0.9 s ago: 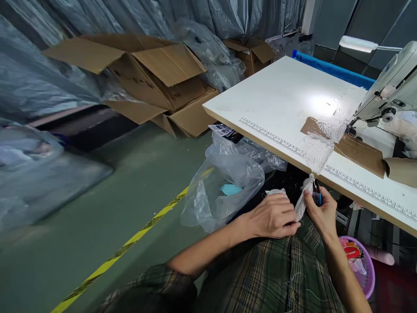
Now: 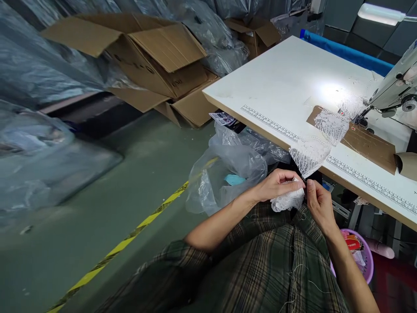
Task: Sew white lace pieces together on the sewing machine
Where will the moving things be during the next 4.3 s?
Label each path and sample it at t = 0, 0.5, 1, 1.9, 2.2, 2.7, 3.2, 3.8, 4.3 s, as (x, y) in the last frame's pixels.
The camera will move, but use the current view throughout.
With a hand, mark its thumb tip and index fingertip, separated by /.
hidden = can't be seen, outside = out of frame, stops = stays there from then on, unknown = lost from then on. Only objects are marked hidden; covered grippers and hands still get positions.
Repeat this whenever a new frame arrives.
blue-handled thread snips: (306, 184) (303, 185) (326, 180) (305, 186) (304, 184) (304, 204) (303, 192) (301, 210) (318, 198)
left hand: (308, 187)/(303, 188) (304, 186)/(299, 190) (290, 185)/(292, 174) (301, 191)/(301, 189) (302, 189)/(301, 190) (296, 198)/(296, 198) (290, 183)/(291, 176) (286, 196)/(282, 194) (287, 189)/(287, 188)
right hand: (308, 181)/(303, 196) (304, 184)/(301, 196) (314, 169)/(312, 177) (310, 186)/(302, 200) (306, 182)/(302, 196) (288, 210)/(294, 209) (294, 188)/(298, 189) (290, 207)/(292, 211) (308, 188)/(308, 185)

